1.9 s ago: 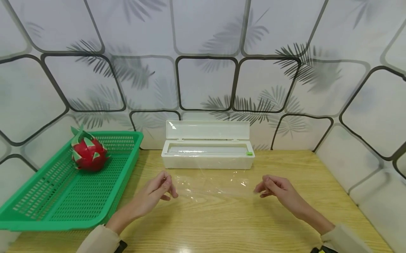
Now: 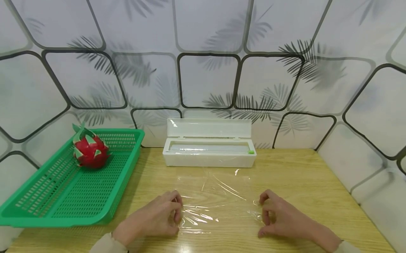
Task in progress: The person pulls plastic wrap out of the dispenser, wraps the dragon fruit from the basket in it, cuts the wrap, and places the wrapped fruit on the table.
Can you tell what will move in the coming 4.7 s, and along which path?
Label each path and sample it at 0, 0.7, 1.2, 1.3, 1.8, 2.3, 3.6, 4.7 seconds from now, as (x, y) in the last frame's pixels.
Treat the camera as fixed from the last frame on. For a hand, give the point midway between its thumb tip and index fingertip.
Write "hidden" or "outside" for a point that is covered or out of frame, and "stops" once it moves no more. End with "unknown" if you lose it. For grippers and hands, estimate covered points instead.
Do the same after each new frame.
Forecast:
left hand: (175, 226) (179, 220) (176, 211) (177, 210) (182, 204) (176, 189) (154, 162) (134, 148)
right hand: (264, 229) (249, 200) (244, 210) stops

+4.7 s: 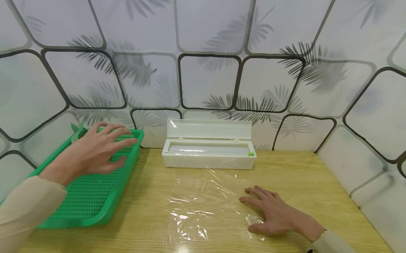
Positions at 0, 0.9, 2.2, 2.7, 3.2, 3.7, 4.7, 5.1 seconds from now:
left hand: (133, 148) (117, 144) (100, 150) (102, 148) (99, 148) (104, 156) (96, 157) (96, 160)

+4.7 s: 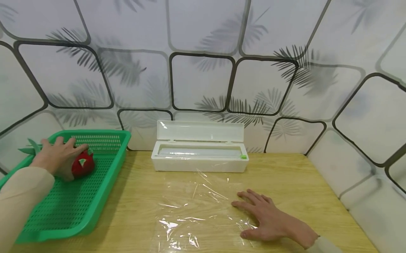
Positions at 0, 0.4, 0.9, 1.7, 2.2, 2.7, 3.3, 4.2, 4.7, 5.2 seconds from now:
red dragon fruit: (74, 162) (73, 164) (75, 159) (77, 155) (80, 151) (82, 151) (87, 150) (97, 153) (104, 154) (112, 157)
left hand: (78, 161) (79, 164) (81, 160) (80, 155) (83, 150) (84, 150) (89, 150) (99, 153) (105, 154) (114, 157)

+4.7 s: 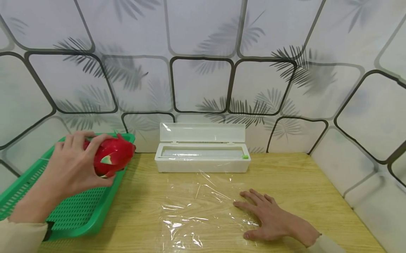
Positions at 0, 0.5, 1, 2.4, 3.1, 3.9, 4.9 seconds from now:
red dragon fruit: (109, 156) (117, 158) (128, 163) (144, 170) (156, 168) (171, 175) (187, 184)
left hand: (110, 156) (119, 158) (132, 163) (148, 172) (160, 169) (175, 176) (193, 184)

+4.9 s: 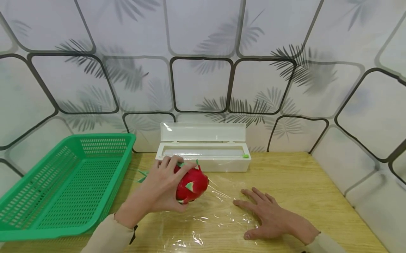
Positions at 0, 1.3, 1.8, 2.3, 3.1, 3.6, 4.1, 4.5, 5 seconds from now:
clear plastic wrap sheet: (206, 212) (206, 212) (206, 212) (206, 212) (206, 212) (206, 211) (208, 208) (209, 200) (211, 198)
red dragon fruit: (187, 183) (209, 187) (217, 186) (216, 184) (212, 185) (209, 182) stops
left hand: (193, 183) (214, 186) (222, 186) (223, 184) (202, 198) (172, 246) (174, 227) (169, 211) (170, 212)
right hand: (238, 217) (237, 216) (236, 216) (236, 215) (237, 215) (243, 219) (250, 240) (252, 223) (261, 213)

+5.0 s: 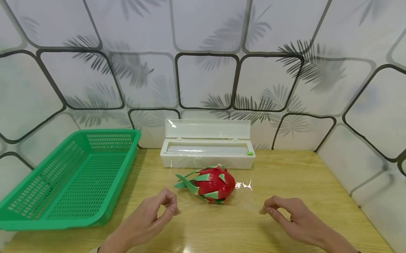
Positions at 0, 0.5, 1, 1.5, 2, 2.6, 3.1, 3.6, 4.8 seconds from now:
clear plastic wrap sheet: (214, 195) (215, 195) (213, 186) (213, 178) (213, 174) (213, 174) (213, 171) (216, 173) (220, 171)
left hand: (174, 207) (170, 205) (168, 180) (172, 157) (178, 151) (178, 151) (182, 141) (192, 152) (213, 152)
right hand: (265, 211) (268, 207) (263, 186) (260, 170) (254, 167) (250, 164) (247, 162) (250, 166) (250, 152)

